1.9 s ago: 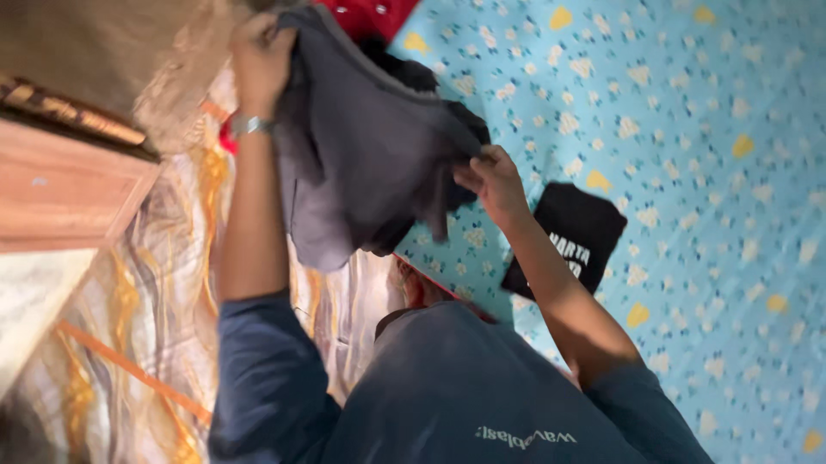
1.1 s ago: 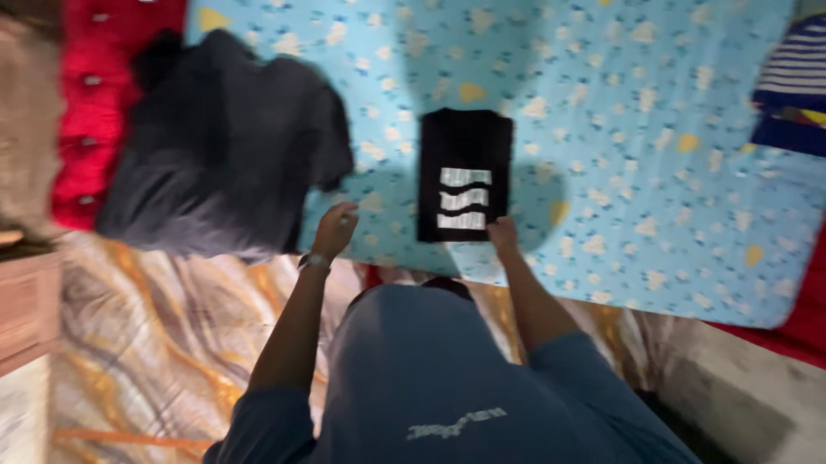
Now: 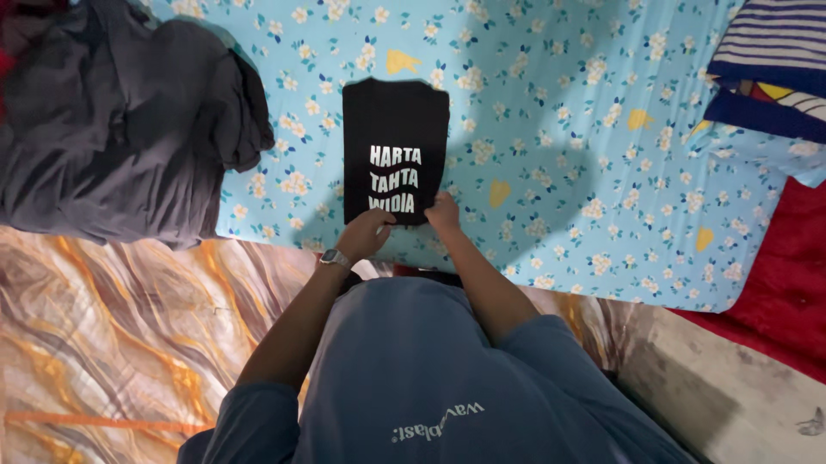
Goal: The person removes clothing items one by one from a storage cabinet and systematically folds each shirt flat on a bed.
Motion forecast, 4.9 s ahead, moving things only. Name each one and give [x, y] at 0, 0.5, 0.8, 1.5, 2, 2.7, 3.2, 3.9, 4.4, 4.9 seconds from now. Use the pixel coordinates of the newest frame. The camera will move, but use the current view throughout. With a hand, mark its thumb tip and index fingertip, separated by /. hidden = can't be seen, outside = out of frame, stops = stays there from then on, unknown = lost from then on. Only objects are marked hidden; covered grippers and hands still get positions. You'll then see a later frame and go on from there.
black T-shirt with white lettering: [395, 152] [409, 147] [407, 140] [399, 178] [411, 166] [402, 167] [384, 171] [386, 143] [361, 143] [466, 190]
left hand: [389, 227]/[392, 221] [390, 222]/[392, 217] [392, 197]/[410, 170] [354, 121]/[353, 96] [444, 231]/[435, 204] [425, 185]/[417, 198] [437, 205]/[426, 207] [222, 103]/[225, 117] [435, 136]/[434, 132] [517, 317]/[519, 302]
right hand: [424, 206]/[433, 190] [435, 197]/[440, 193] [406, 193]/[408, 186] [445, 229]/[437, 212] [456, 158]/[449, 154] [465, 162]/[459, 155] [431, 191]/[441, 195] [573, 138]/[578, 146] [419, 175]/[413, 171] [457, 143]/[445, 128]

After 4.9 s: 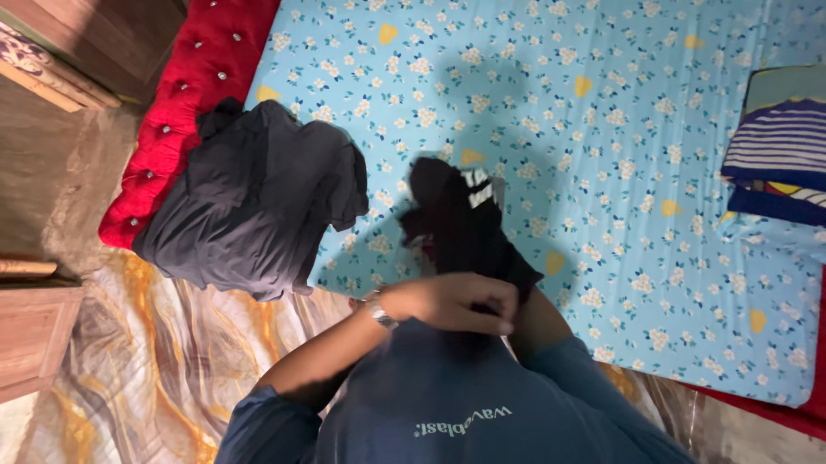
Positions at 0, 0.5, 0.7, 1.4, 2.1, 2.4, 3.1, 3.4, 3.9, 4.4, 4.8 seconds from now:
black T-shirt with white lettering: [462, 232] [474, 194] [464, 223] [394, 207] [464, 161] [454, 216] [424, 214] [410, 236] [407, 250] [405, 219] [367, 196]
left hand: [502, 330]/[504, 319] [445, 206]/[457, 181] [482, 268]/[488, 260] [328, 147]/[326, 144] [369, 171]/[371, 166] [459, 173]/[479, 142] [402, 218]/[408, 201] [394, 197]/[398, 206] [415, 239]/[434, 218] [396, 229]/[412, 191] [306, 176]/[325, 162]
right hand: [457, 195]/[447, 184] [486, 198]/[478, 169] [460, 178]/[449, 161] [450, 213]/[444, 213] [479, 157]/[476, 148] [470, 176]/[472, 170] [478, 189]/[476, 187] [439, 194]/[442, 189] [426, 187]/[431, 186] [446, 219]/[450, 212] [472, 211]/[470, 208]

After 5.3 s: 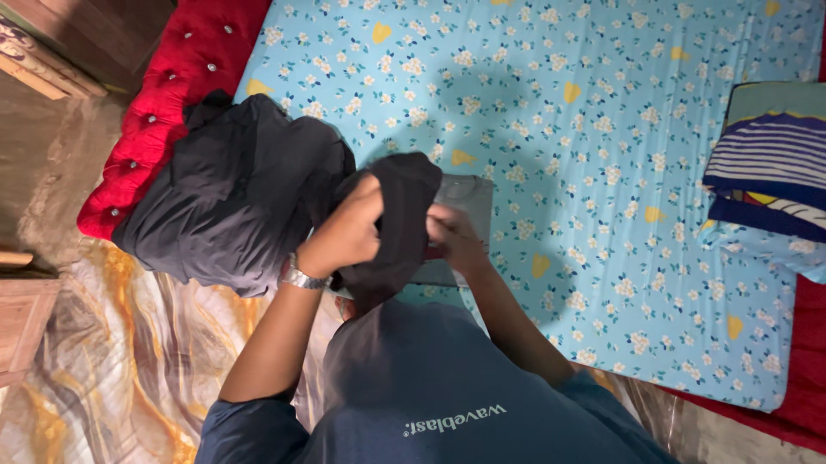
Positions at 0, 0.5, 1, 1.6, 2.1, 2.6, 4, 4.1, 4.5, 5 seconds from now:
black T-shirt with white lettering: [398, 222] [429, 232] [400, 213] [367, 212] [386, 180] [418, 181] [371, 196] [376, 197] [439, 174] [381, 140]
left hand: [402, 229]/[414, 192] [412, 254]/[426, 237] [342, 209]/[323, 171] [358, 214]/[351, 176] [375, 161]/[360, 146] [407, 175]/[385, 192] [354, 174]/[372, 164] [376, 171]/[393, 162] [416, 235]/[413, 194] [255, 158]/[241, 144]
right hand: [431, 220]/[423, 225] [417, 209]/[403, 197] [498, 190]/[481, 188] [501, 161]/[490, 158] [451, 168]/[443, 159] [469, 148]/[478, 128] [502, 148]/[498, 142] [427, 194]/[434, 163] [496, 125]/[494, 115] [490, 69]/[485, 63]

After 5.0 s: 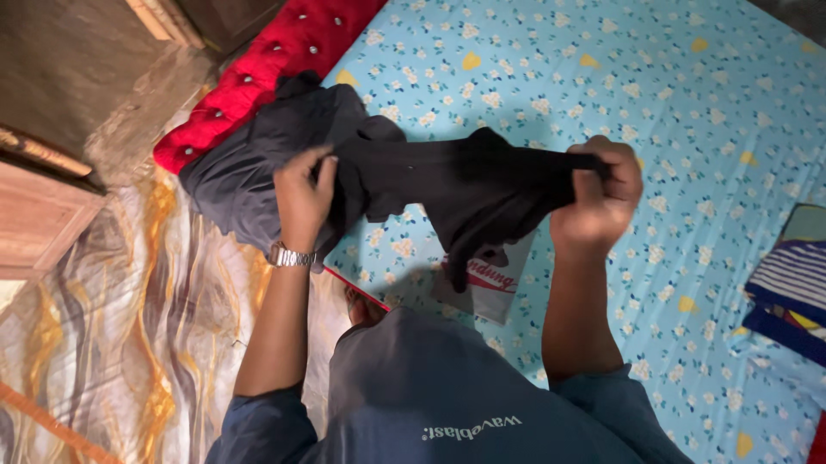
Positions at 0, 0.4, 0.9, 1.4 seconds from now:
black T-shirt with white lettering: [458, 187] [324, 236] [131, 263] [252, 177]
left hand: [330, 160]/[323, 144] [131, 210]/[145, 221] outside [182, 77]/[169, 83]
right hand: [582, 165]/[581, 159] [462, 300]/[462, 278] [287, 288]/[284, 275] [344, 196]/[342, 186]

